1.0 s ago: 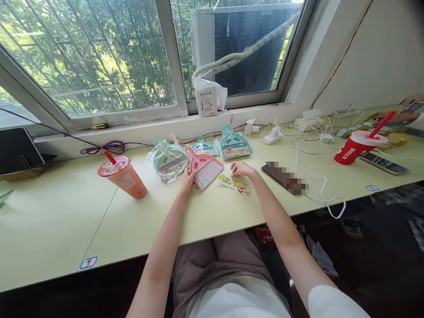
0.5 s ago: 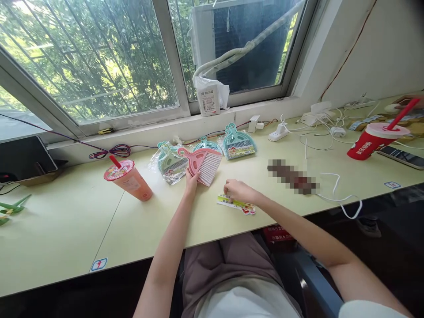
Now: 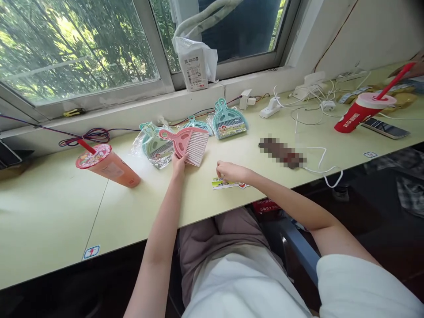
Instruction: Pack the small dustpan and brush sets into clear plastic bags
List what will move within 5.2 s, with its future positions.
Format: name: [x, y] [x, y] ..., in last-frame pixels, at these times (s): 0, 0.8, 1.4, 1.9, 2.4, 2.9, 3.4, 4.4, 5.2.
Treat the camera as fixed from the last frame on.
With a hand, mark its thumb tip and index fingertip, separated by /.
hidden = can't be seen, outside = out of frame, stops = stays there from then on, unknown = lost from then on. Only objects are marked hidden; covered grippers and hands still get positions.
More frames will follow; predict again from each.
pink dustpan and brush set: [189, 144] [190, 145] [192, 146] [190, 145] [190, 146] [197, 139] [200, 145] [194, 147] [190, 145]
colorful paper label strip: [229, 184] [201, 148] [203, 151] [199, 148] [200, 149] [207, 141] [209, 144] [204, 148] [198, 150]
clear plastic bag: [151, 145] [151, 145] [151, 145] [151, 145] [151, 145] [158, 147] [162, 149] [160, 145] [175, 134]
left hand: [190, 153]/[182, 147] [193, 150]/[185, 148] [197, 155]/[183, 145] [193, 155]/[183, 147] [187, 150]/[181, 143] [172, 157]/[178, 152] [174, 157]/[175, 150] [167, 153]/[169, 149] [175, 145]/[175, 139]
right hand: [226, 182]/[221, 179] [201, 143]/[208, 144] [205, 143]/[210, 144] [201, 149]/[201, 145] [200, 150]/[200, 145] [208, 144]/[209, 138] [211, 147]/[210, 142] [205, 150]/[204, 142] [197, 153]/[200, 148]

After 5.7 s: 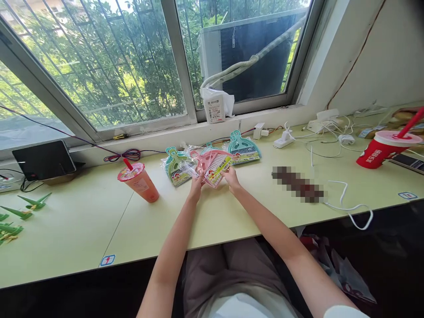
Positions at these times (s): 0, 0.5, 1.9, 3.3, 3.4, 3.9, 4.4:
pink dustpan and brush set: [213, 165] [211, 161] [209, 165] [214, 174] [214, 172] [210, 165] [189, 175]
colorful paper label strip: [220, 169] [217, 168] [216, 169] [217, 179] [217, 176] [211, 171] [191, 180]
clear plastic bag: [197, 160] [207, 156] [209, 162] [214, 173] [214, 171] [210, 164] [189, 174]
left hand: [204, 170]/[199, 164] [211, 174]/[212, 169] [213, 176]/[211, 172] [210, 182]/[209, 177] [210, 178]/[208, 171] [204, 175]/[198, 170] [183, 185]/[179, 184]
right hand: [220, 171]/[221, 167] [216, 169]/[221, 165] [218, 171]/[219, 168] [224, 171]/[225, 161] [225, 169]/[226, 163] [224, 167]/[225, 160] [203, 177]/[203, 167]

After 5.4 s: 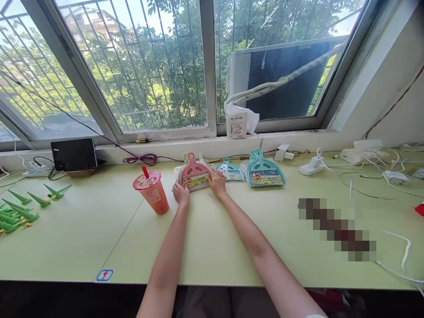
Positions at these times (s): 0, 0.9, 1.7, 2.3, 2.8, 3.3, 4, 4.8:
pink dustpan and brush set: [195, 175] [196, 185] [202, 193] stops
colorful paper label strip: [197, 181] [196, 194] [214, 213] stops
clear plastic bag: [195, 174] [195, 184] [202, 192] stops
teal dustpan: [229, 171] [228, 172] [239, 191] [227, 182] [233, 184] [235, 185] [251, 175] [228, 180]
teal hand brush: [229, 172] [228, 173] [239, 192] [228, 184] [233, 186] [236, 187] [251, 177] [229, 182]
colorful paper label strip: [232, 178] [228, 178] [241, 202] [235, 192] [242, 192] [245, 194] [261, 185] [261, 189]
clear plastic bag: [229, 170] [228, 171] [239, 191] [227, 181] [233, 183] [234, 184] [219, 184] [200, 184]
left hand: [185, 184]/[176, 179] [214, 192]/[215, 189] [222, 183]/[232, 183] [217, 183]/[214, 177] [223, 186]/[218, 179] [223, 186]/[223, 182] unknown
right hand: [208, 176]/[210, 167] [229, 168]/[236, 167] [251, 186]/[252, 174] [240, 192]/[238, 195] [249, 188]/[246, 184] [249, 191]/[249, 184] [262, 185]/[265, 180] [257, 189]/[256, 183]

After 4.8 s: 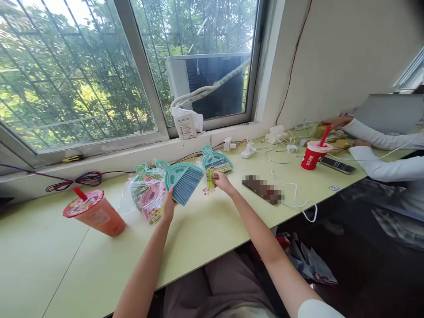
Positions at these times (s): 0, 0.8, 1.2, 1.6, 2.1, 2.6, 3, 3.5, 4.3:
teal dustpan: [183, 180] [194, 186] [182, 185] [194, 198] [197, 201] [201, 197] [202, 199] [199, 201] [180, 185]
teal hand brush: [185, 182] [197, 184] [210, 190] [220, 194] [221, 192] [201, 195] [202, 199] [199, 201] [181, 185]
colorful paper label strip: [209, 180] [224, 184] [224, 184] [224, 184] [224, 184] [224, 184] [224, 184] [224, 184] [210, 203]
left hand: [173, 187]/[175, 187] [195, 197]/[192, 190] [171, 187]/[170, 197] [175, 192]/[177, 198] [186, 196]/[182, 200] [185, 192]/[186, 187] [192, 193]/[192, 188] [191, 194]/[191, 189] [174, 188]/[168, 182]
right hand: [210, 181]/[209, 176] [196, 185]/[198, 183] [205, 179]/[205, 183] [217, 184]/[221, 185] [222, 183]/[223, 182] [205, 181]/[206, 181] [201, 186]/[201, 181] [198, 188]/[204, 187] [203, 199]/[203, 198]

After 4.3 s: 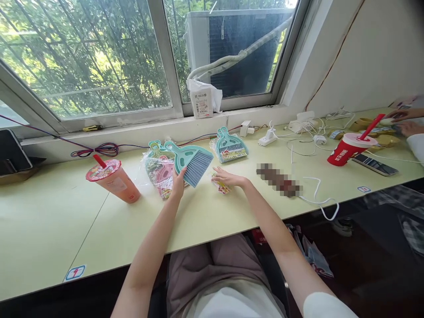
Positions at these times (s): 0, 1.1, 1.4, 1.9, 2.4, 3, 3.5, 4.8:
colorful paper label strip: [221, 185] [225, 186] [211, 169] [204, 173] [198, 168] [203, 171] [199, 170] [192, 166]
right hand: [213, 181]/[213, 180] [215, 187]/[209, 175] [208, 162]/[209, 158] [207, 161]/[210, 162] [200, 166]/[204, 163] [205, 168]/[208, 163] [201, 170]/[203, 165] [195, 165]/[198, 161]

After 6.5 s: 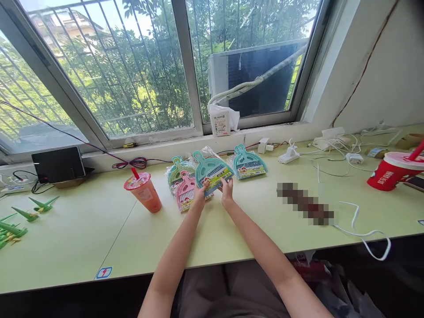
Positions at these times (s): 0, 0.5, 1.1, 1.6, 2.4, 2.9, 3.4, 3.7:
left hand: [211, 181]/[205, 178] [214, 183]/[207, 175] [218, 186]/[218, 178] [219, 184]/[219, 181] [204, 179]/[201, 176] [202, 182]/[199, 181] [204, 184]/[202, 184] [210, 184]/[210, 182]
right hand: [221, 178]/[224, 175] [223, 173]/[223, 172] [226, 172]/[227, 171] [228, 173]/[228, 173] [232, 170]/[229, 172] [226, 176]/[226, 171] [224, 177]/[226, 176] [228, 171]/[228, 172]

